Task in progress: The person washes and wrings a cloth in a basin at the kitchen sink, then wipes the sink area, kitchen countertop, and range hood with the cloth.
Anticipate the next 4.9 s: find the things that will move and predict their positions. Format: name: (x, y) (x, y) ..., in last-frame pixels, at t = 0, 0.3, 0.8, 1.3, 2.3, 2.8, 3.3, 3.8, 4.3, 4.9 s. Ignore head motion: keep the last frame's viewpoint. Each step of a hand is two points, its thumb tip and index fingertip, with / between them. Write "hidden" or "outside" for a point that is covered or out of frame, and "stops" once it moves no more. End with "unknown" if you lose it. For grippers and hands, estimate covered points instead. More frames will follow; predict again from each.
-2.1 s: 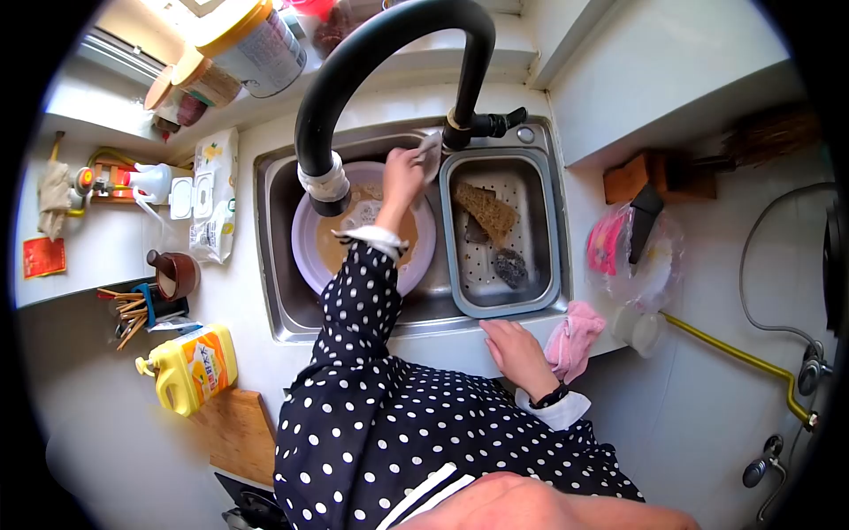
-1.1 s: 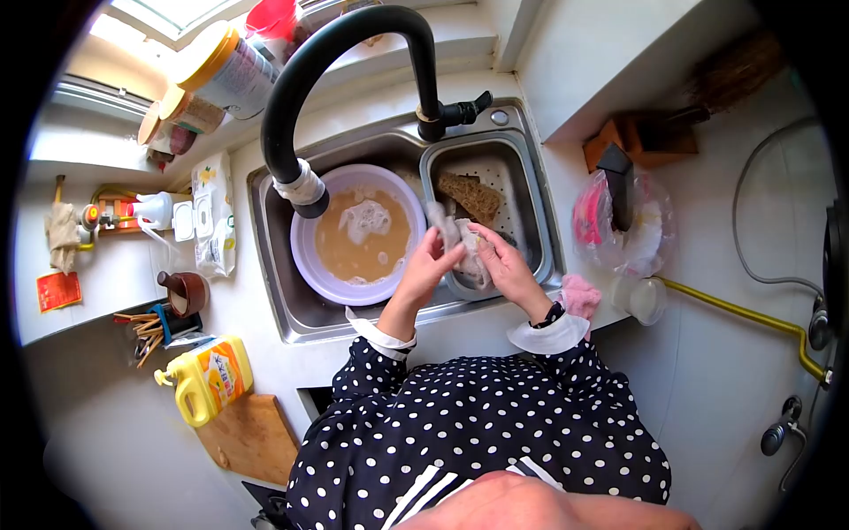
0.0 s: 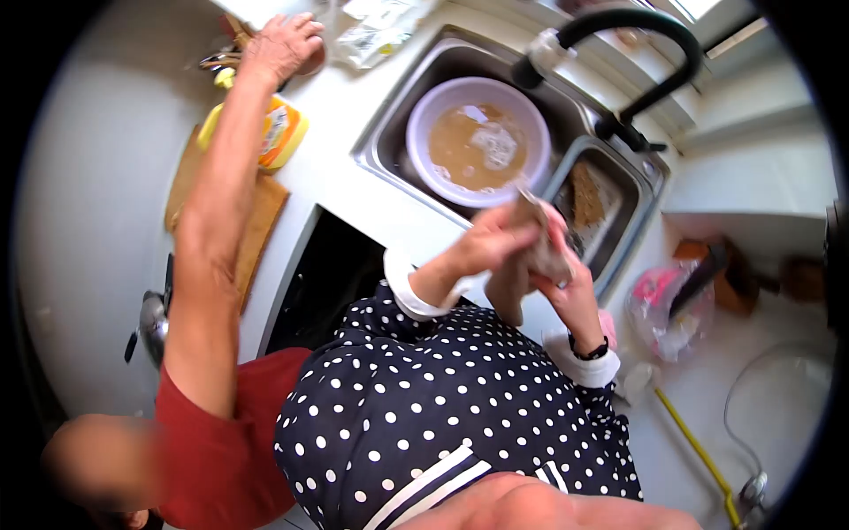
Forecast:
grey-beige dishcloth: (527, 254) (588, 237) (626, 259) (603, 222) (597, 182) (601, 191) (610, 183) (615, 201) (626, 193) (653, 173)
left hand: (537, 230)/(557, 223) (563, 195)/(566, 188) (610, 271)/(626, 229) (597, 222)/(595, 221) (593, 185)/(591, 174) (605, 186)/(606, 183) (610, 186)/(611, 186) (617, 197)/(618, 205) (626, 195)/(623, 200) (622, 212)/(623, 208)
right hand: (531, 284)/(537, 254) (616, 271)/(622, 284) (635, 263)/(630, 248) (636, 202)/(642, 203) (619, 167)/(623, 150) (622, 169)/(628, 153) (631, 173)/(638, 164) (633, 171)/(638, 161) (649, 174)/(650, 166) (655, 177)/(655, 176)

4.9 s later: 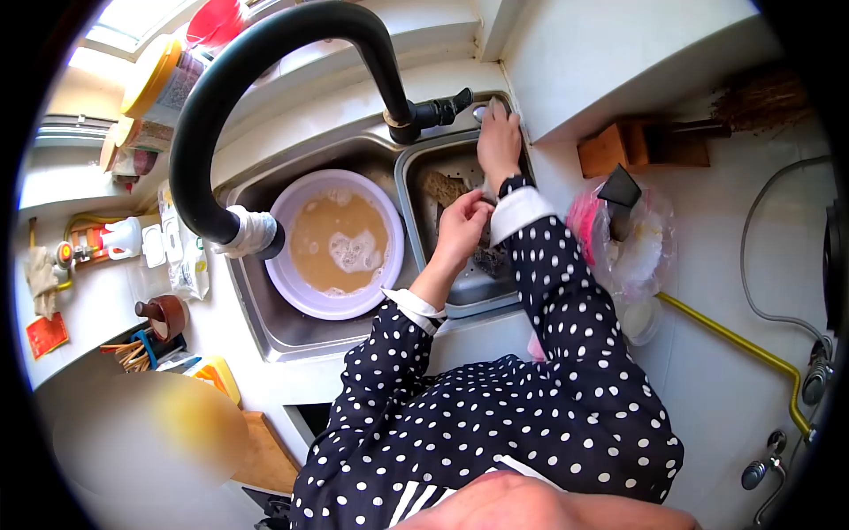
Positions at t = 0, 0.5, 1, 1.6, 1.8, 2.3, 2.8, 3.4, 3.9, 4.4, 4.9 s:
grey-beige dishcloth: (486, 117) (482, 138) (475, 141) (484, 137) (477, 133) (484, 138) (479, 130) (480, 111) (484, 121) (413, 270) (432, 389)
left hand: (487, 203)/(485, 191) (454, 276)/(459, 261) (438, 309)/(445, 296) (437, 315)/(444, 303) (438, 314)/(444, 302) (440, 317)/(446, 305) (430, 319)/(435, 308) unknown
right hand: (491, 119)/(491, 115) (492, 94)/(490, 74) (490, 102)/(489, 83) (481, 97)/(460, 80) (475, 92)/(452, 74) (467, 102)/(454, 90) (460, 92)/(429, 79) (445, 94)/(431, 94) (448, 101)/(449, 97) (422, 219)/(425, 186) (482, 351)/(477, 340)

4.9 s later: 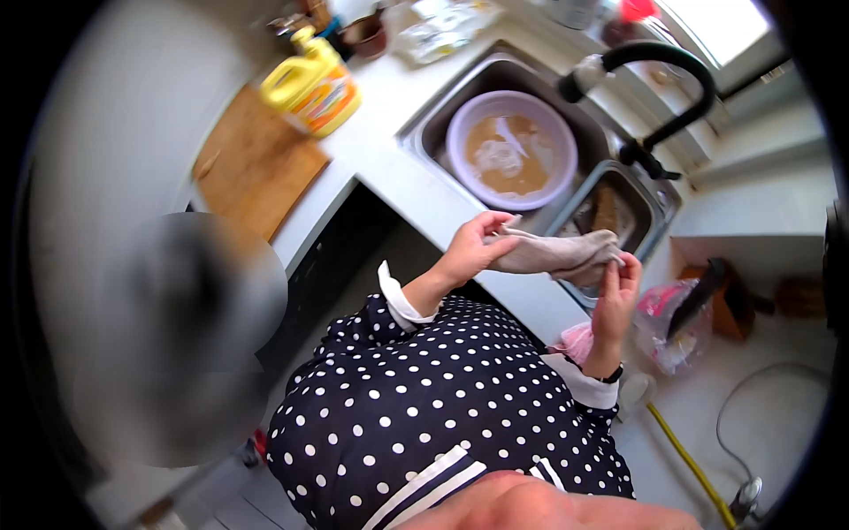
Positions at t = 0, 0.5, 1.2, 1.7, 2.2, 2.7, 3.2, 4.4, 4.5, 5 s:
grey-beige dishcloth: (557, 254) (501, 273) (312, 319) (290, 356) (258, 368) (233, 397) (225, 400) (229, 356) (224, 349) (231, 276)
small yellowish stained wipe: hidden (200, 387) (200, 387) (200, 387) (200, 387) (187, 403) (204, 407) (226, 369) (223, 372) (218, 389)
left hand: (517, 241)/(515, 218) (443, 296)/(444, 287) (273, 315)/(271, 298) (253, 349)/(268, 345) (204, 388)/(199, 389) (186, 405)/(185, 403) (207, 412)/(200, 411) (221, 376)/(219, 368) (217, 380)/(219, 374) (212, 396)/(212, 390)
right hand: (613, 263)/(617, 254) (561, 264)/(563, 248) (289, 316)/(297, 315) (269, 368)/(261, 338) (241, 374)/(243, 365) (219, 400)/(223, 392) (212, 403)/(216, 396) (216, 361)/(217, 348) (210, 355)/(212, 342) (216, 276)/(225, 267)

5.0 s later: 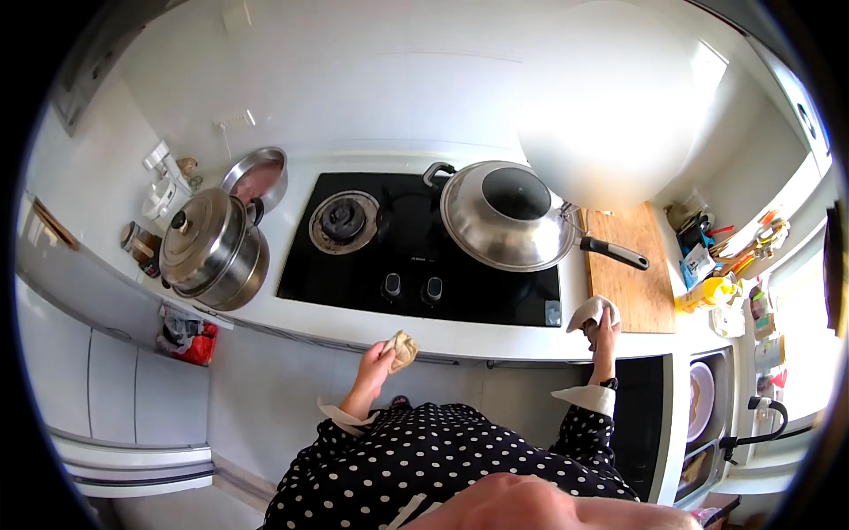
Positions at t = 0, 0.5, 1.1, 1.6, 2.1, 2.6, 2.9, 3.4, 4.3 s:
grey-beige dishcloth: (590, 315) (569, 314) stops
small yellowish stained wipe: (401, 350) (450, 358) (365, 208) outside outside outside outside outside (666, 481)
left hand: (394, 350)/(398, 344) (446, 365)/(448, 352) (331, 265)/(333, 254) (313, 261)/(316, 255) (331, 256)/(333, 250) (378, 266)/(379, 259) (406, 271)/(408, 266) (482, 304)/(486, 297) (687, 413)/(691, 413)
right hand: (605, 309)/(603, 307) (455, 362)/(455, 352) (369, 199)/(366, 193) outside outside outside unknown

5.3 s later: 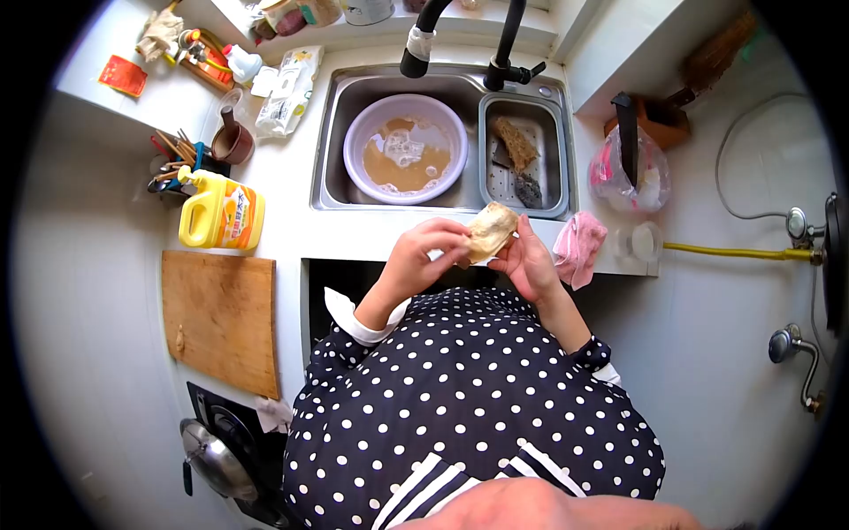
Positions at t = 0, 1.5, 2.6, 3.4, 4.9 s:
small yellowish stained wipe: (488, 233) (511, 210) (499, 219) (470, 248) (309, 477)
left hand: (462, 255)/(466, 238) (521, 251)/(522, 241) (504, 220)/(491, 199) (473, 241)/(460, 233) (299, 477)/(300, 470)
right hand: (518, 217)/(493, 214) (519, 210)/(502, 201) (506, 206)/(484, 211) (475, 240)/(463, 233) (313, 475)/(292, 465)

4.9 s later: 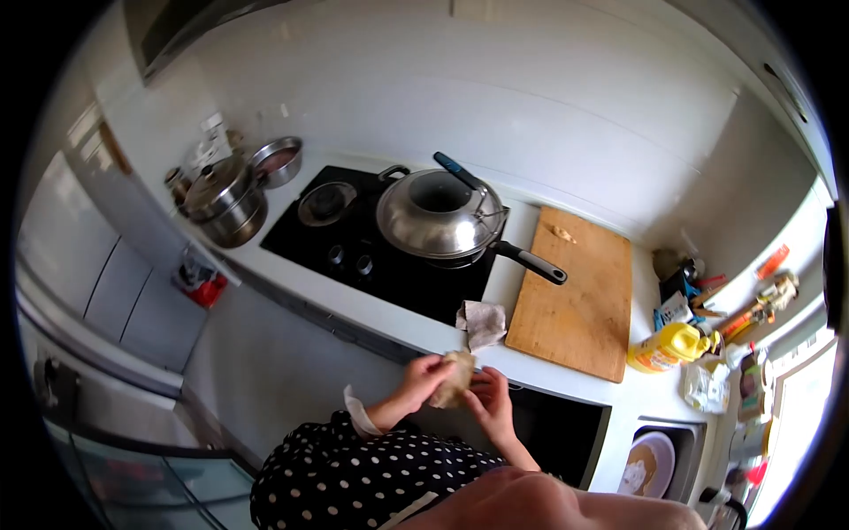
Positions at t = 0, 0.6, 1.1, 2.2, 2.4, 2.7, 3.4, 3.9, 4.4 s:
small yellowish stained wipe: (452, 378) (431, 139) outside outside outside outside outside outside outside
left hand: (451, 362)/(455, 364) (305, 269)/(315, 257) (301, 254)/(305, 247) (296, 239)/(299, 232) (297, 234)/(301, 227) (307, 241)/(310, 234) (309, 241)/(312, 235) (312, 234)/(316, 228) (319, 238)/(323, 233)
right hand: (465, 394)/(481, 371) (439, 134)/(436, 134) outside outside outside outside outside outside outside

